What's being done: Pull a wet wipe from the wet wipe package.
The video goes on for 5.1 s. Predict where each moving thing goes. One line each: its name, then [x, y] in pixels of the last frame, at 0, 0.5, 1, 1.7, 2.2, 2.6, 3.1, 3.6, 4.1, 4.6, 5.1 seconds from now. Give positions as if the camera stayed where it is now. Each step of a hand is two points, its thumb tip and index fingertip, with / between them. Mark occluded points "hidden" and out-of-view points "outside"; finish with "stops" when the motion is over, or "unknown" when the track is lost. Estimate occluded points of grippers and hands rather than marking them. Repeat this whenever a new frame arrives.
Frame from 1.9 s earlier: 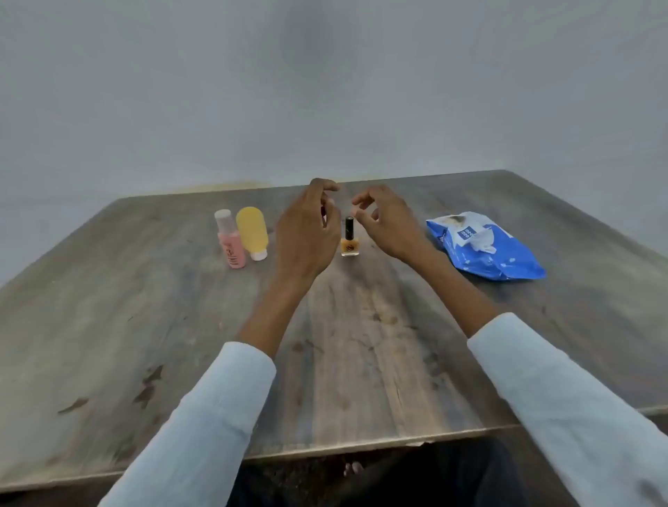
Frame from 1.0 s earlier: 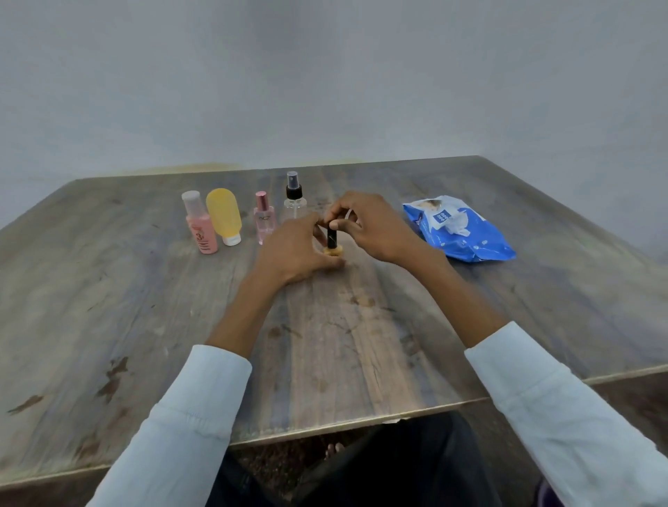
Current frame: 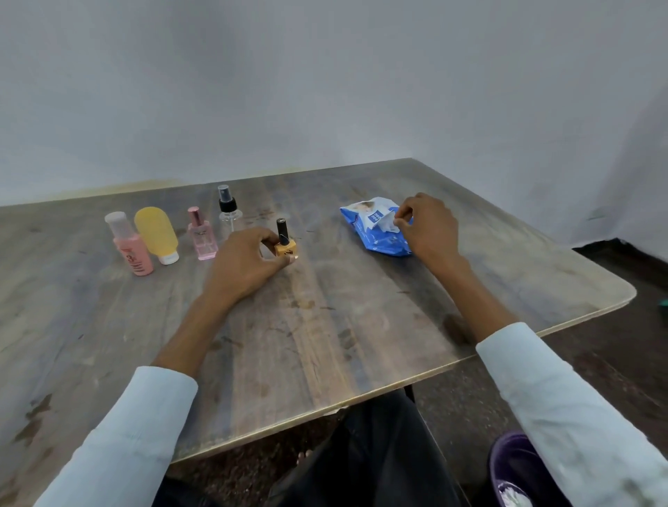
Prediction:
yellow nail polish bottle with black cap: [285, 244] [289, 247] [289, 245] [289, 246] [290, 245] [290, 245] [290, 245] [289, 246] [292, 254] [303, 254] [303, 254]
blue wet wipe package: [378, 228] [373, 227] [373, 222] [362, 238] [360, 235] [360, 235] [360, 235] [368, 238] [369, 245] stops
white wet wipe: [389, 223] [386, 220] [386, 213] [376, 215] [378, 227] [379, 229] [380, 229] [383, 206] [378, 233] [376, 233] [371, 240]
left hand: [292, 253]/[280, 240] [293, 255]/[282, 242] [294, 255]/[283, 243] [295, 256]/[285, 244] [295, 257]/[286, 246] [296, 256]/[286, 242] [297, 256]/[287, 244] [296, 258]/[287, 247] [302, 266]/[288, 251] [373, 211]/[374, 220] [368, 217]/[362, 222]
right hand: [403, 222]/[400, 223] [392, 220]/[393, 219] [402, 209]/[401, 213] [396, 199]/[397, 206] [393, 216]/[392, 225] [383, 213]/[392, 220] [398, 217]/[396, 219] [406, 198]/[404, 201] [387, 218]/[400, 211] [381, 224]/[382, 214] [373, 218]/[372, 213]

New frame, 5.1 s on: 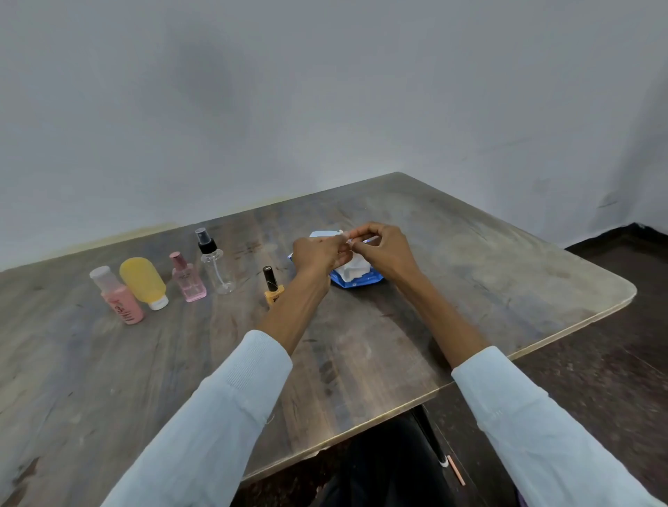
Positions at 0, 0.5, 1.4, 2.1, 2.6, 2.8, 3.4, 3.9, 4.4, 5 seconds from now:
white wet wipe: [353, 263] [355, 263] [351, 266] [348, 247] [358, 234] [357, 243] [356, 253] [353, 252] [363, 235] [373, 207]
white wet wipe: hidden hidden hidden hidden [311, 223] [297, 221] [292, 222] [311, 226] [318, 231] [320, 252]
left hand: [347, 241]/[342, 246] [349, 245]/[349, 246] [340, 238]/[350, 243] [325, 224]/[340, 233] [278, 211]/[291, 212] [262, 206]/[275, 206] [263, 209]/[277, 205] [288, 214]/[299, 212] [288, 221]/[302, 216] [306, 212]/[309, 224]
right hand: [352, 242]/[350, 237] [355, 238]/[355, 235] [353, 238]/[356, 238] [371, 229]/[369, 237] [394, 227]/[384, 227] [399, 229]/[390, 230] [385, 219]/[394, 226] [370, 233]/[382, 236] [371, 217]/[373, 219] [382, 190]/[380, 187]

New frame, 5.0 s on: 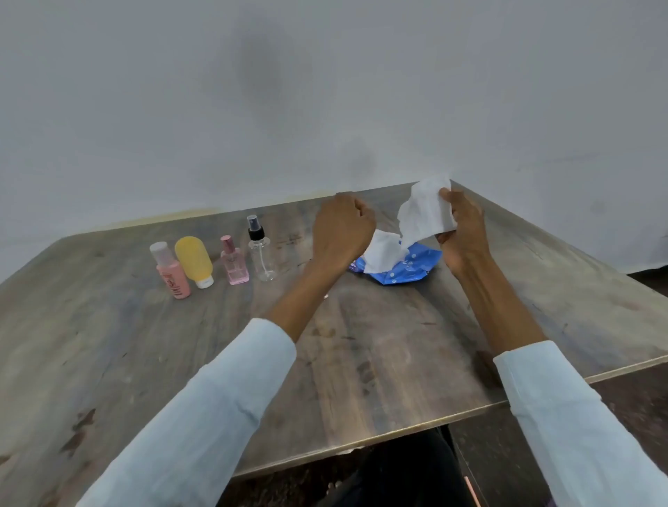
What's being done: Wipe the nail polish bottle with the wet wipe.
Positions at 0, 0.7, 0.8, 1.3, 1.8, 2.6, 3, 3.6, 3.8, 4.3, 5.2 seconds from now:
yellow nail polish bottle with black cap: [315, 283] [300, 284] [293, 280] [265, 277] [257, 272] [266, 273] [257, 274] [258, 278] [265, 275] [264, 278] [275, 293]
white wet wipe: [426, 211] [336, 232] [330, 234] [274, 250] [291, 252] [292, 235] [297, 239] [294, 248] [294, 232] [296, 241] [308, 254]
white wet wipe: [382, 251] [368, 251] [366, 251] [356, 251] stops
left hand: [359, 210]/[360, 222] [324, 298]/[313, 285] [316, 290]/[308, 286] [301, 277]/[294, 279] [302, 275]/[294, 278] [305, 281]/[297, 284] [298, 275]/[284, 284] [304, 281]/[297, 285] [307, 281]/[303, 281] [301, 286]/[295, 282] [292, 270]/[295, 262]
right hand: [438, 195]/[436, 192] [340, 213]/[344, 215] [336, 214]/[341, 218] [279, 251]/[277, 248] [297, 254]/[293, 247] [297, 246]/[303, 248] [299, 248]/[305, 244] [293, 268]/[296, 255] [297, 245]/[301, 238] [296, 246]/[302, 251] [298, 266]/[305, 261]

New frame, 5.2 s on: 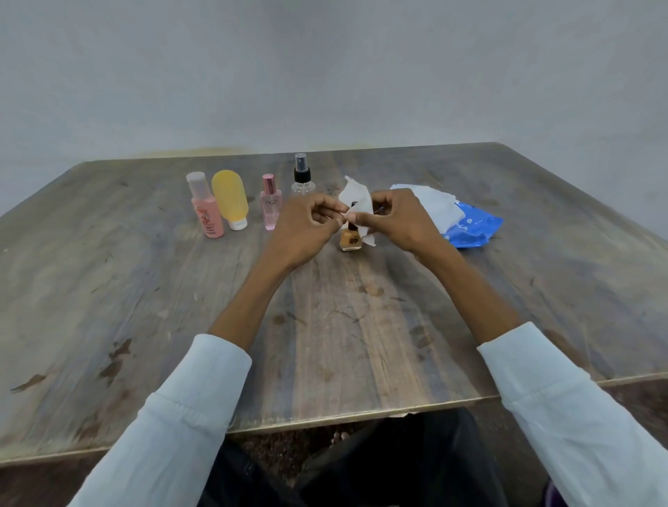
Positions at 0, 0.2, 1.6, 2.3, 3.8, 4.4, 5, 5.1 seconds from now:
yellow nail polish bottle with black cap: [351, 236] [351, 235] [308, 166] [330, 189] [318, 172] [334, 190] [325, 179] [325, 176]
white wet wipe: [358, 204] [364, 192] [326, 183] [345, 179] [345, 176] [335, 214] [336, 191] [338, 191]
left hand: [340, 220]/[343, 211] [346, 226]/[343, 215] [316, 176]/[321, 179] [327, 176]/[329, 179] [327, 179]/[332, 172] [328, 181]/[332, 173] [323, 174]/[323, 169] [320, 174]/[320, 167]
right hand: [348, 215]/[353, 212] [363, 201]/[364, 199] [352, 192]/[340, 180] [347, 178]/[345, 181] [338, 185]/[351, 174] [346, 181]/[336, 195] [337, 180]/[331, 164] [359, 161]/[336, 161]

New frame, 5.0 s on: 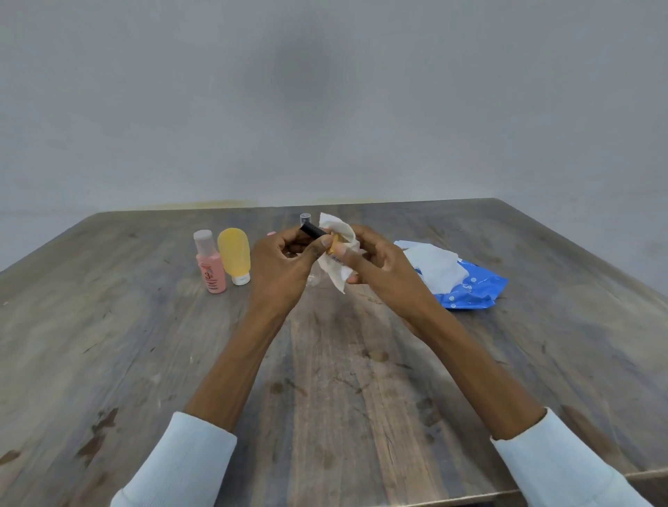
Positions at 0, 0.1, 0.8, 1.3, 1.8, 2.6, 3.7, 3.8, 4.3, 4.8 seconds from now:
yellow nail polish bottle with black cap: [329, 241] [329, 239] [324, 232] [329, 237] [331, 238] [330, 252] [312, 231] [313, 230] [326, 257] [316, 237]
white wet wipe: [339, 254] [341, 254] [347, 266] [354, 278] [351, 278] [344, 271] [345, 264] [344, 265] [346, 259] [347, 245]
left hand: [327, 236]/[327, 232] [323, 236]/[324, 230] [330, 244]/[330, 227] [334, 249]/[335, 236] [334, 248]/[328, 237] [328, 232]/[323, 244] [322, 234]/[317, 235] [323, 236]/[319, 235] [311, 228]/[315, 239] [296, 229]/[304, 236]
right hand: [340, 244]/[335, 228] [362, 226]/[339, 225] [335, 263]/[346, 241] [337, 258]/[351, 246] [342, 253]/[348, 248] [333, 266]/[345, 247] [337, 265]/[332, 254] [335, 265]/[334, 253] [329, 267]/[327, 245] [353, 242]/[350, 225]

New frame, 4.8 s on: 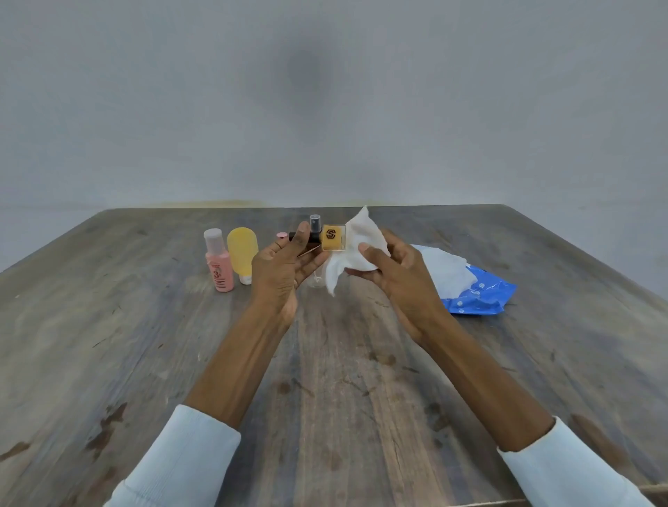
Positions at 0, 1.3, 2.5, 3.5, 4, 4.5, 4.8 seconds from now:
yellow nail polish bottle with black cap: [326, 238] [337, 237] [347, 241] [358, 244] [367, 268] [347, 247] [339, 251]
white wet wipe: [356, 247] [346, 253] [362, 251] [351, 293] [354, 301] [355, 281] [378, 246]
left hand: [306, 230]/[313, 236] [334, 233]/[318, 236] [351, 239]/[336, 237] [355, 246]/[358, 235] [356, 252]/[367, 238] [347, 238]/[344, 232] [344, 245]/[346, 252]
right hand: [362, 244]/[359, 227] [358, 248]/[356, 231] [381, 238]/[365, 231] [351, 268]/[340, 255] [350, 257]/[333, 255] [368, 252]/[355, 249] [389, 233]/[380, 226]

